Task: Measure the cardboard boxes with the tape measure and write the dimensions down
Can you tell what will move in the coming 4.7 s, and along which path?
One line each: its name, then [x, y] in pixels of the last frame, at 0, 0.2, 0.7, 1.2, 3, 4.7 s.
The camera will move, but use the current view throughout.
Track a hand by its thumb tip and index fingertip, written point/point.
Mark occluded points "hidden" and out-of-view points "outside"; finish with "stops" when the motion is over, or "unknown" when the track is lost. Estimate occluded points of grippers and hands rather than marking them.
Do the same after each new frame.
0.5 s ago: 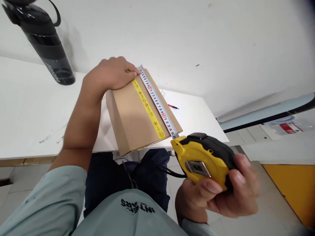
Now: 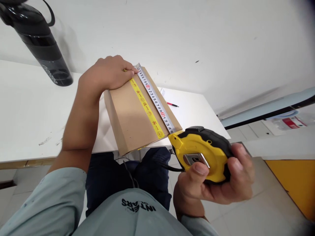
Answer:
brown cardboard box with yellow tape: [141, 111] [141, 111] [141, 111] [141, 112] [103, 131] hidden
yellow and black tape measure: [202, 155] [202, 155] [202, 155] [202, 155] [198, 130] [174, 139]
left hand: [134, 71]/[136, 75] [134, 72]/[136, 75] [134, 72]/[135, 75] [134, 73]/[137, 74] [26, 84]/[70, 76] unknown
right hand: [193, 163]/[238, 164] [191, 163]/[236, 165] [191, 164]/[237, 164] [193, 164]/[236, 164] [199, 142]/[235, 114] [192, 150]/[195, 137]

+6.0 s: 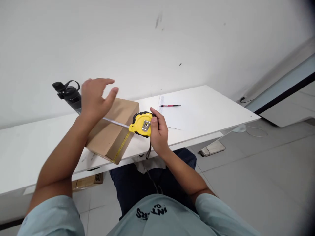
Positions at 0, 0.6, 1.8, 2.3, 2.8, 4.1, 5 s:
brown cardboard box with yellow tape: [112, 131] [112, 131] [98, 116] [98, 118] stops
yellow and black tape measure: [142, 125] [118, 108] [157, 106] [152, 111] [154, 112] [152, 110] [150, 111]
red and black pen: [170, 106] [170, 106] [170, 106] [170, 106] [164, 105] [177, 104] [171, 109]
left hand: [118, 91]/[119, 87] [123, 119]/[120, 103] [127, 128]/[122, 115] [152, 114]/[149, 107] [158, 119]/[152, 110] [153, 117]/[150, 109] [153, 117]/[148, 110]
right hand: [152, 121]/[150, 111] [122, 97]/[117, 100] [163, 103]/[159, 100] [157, 106]/[156, 101] [166, 104]/[164, 103] [166, 103]/[170, 99] [162, 102]/[161, 111]

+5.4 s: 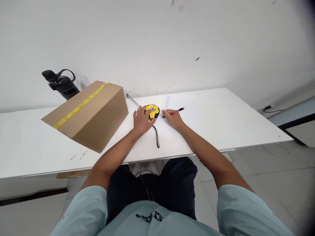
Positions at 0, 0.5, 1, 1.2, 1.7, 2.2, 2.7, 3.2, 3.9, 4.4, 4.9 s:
right hand: [161, 110]/[163, 117] [161, 110]/[163, 118] [161, 110]/[164, 118] [161, 111]/[164, 118] [162, 110]/[165, 118] [161, 110]/[166, 118] [162, 110]/[165, 118] [162, 109]/[165, 118] [163, 109]/[166, 118] [164, 107]/[165, 117] [176, 110]/[172, 106]

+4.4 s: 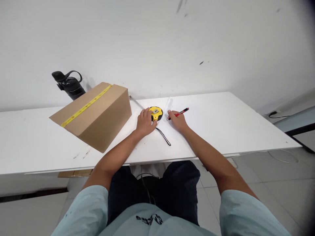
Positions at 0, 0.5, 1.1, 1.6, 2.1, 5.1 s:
yellow and black tape measure: [156, 113] [155, 113] [156, 114] [156, 117] [160, 118] [129, 101]
left hand: [154, 121]/[152, 113] [155, 121]/[153, 111] [157, 121]/[152, 111] [158, 126]/[155, 114] [157, 126]/[163, 118] [98, 89]/[93, 96]
right hand: [168, 109]/[168, 119] [179, 112]/[175, 108] [179, 110]/[182, 108] [160, 122]/[161, 121] unknown

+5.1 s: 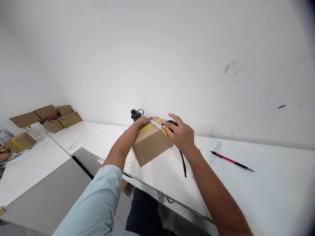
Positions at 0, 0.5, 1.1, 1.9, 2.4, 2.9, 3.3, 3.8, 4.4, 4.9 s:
yellow and black tape measure: [169, 129] [171, 130] [173, 130] [177, 127] [185, 130] [197, 127] [198, 123] [178, 115] stops
left hand: [153, 117]/[149, 121] [155, 117]/[150, 123] [156, 115]/[152, 122] [154, 114]/[150, 119] [126, 141]/[117, 150] [100, 141]/[97, 151] [102, 143]/[103, 147] [108, 135]/[107, 137] [109, 139]/[109, 141] [104, 140]/[105, 139]
right hand: [167, 124]/[163, 123] [167, 126]/[169, 119] [169, 126]/[169, 121] [173, 120]/[173, 118] [194, 121]/[191, 111] [212, 111]/[205, 107] [212, 105]/[207, 106] [185, 103]/[183, 104] [189, 102]/[186, 103] [186, 103]/[182, 105]

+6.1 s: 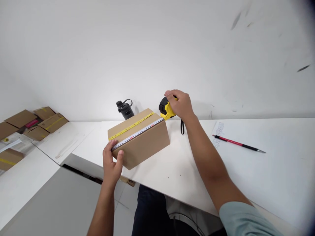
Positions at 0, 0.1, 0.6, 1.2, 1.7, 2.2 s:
brown cardboard box with yellow tape: [139, 139] [139, 138] [135, 139] [126, 139] [117, 140] [119, 141]
yellow and black tape measure: [168, 108] [168, 107] [170, 107] [200, 97] [194, 97] [169, 105]
left hand: [121, 150]/[114, 140] [120, 150]/[113, 140] [108, 160]/[100, 145] [95, 166]/[99, 152] [100, 169]/[91, 162] [115, 175]/[111, 168]
right hand: [166, 90]/[165, 99] [167, 89]/[167, 101] [178, 92]/[169, 97] [242, 76]/[206, 83] [228, 75]/[199, 86] [182, 85]/[173, 96]

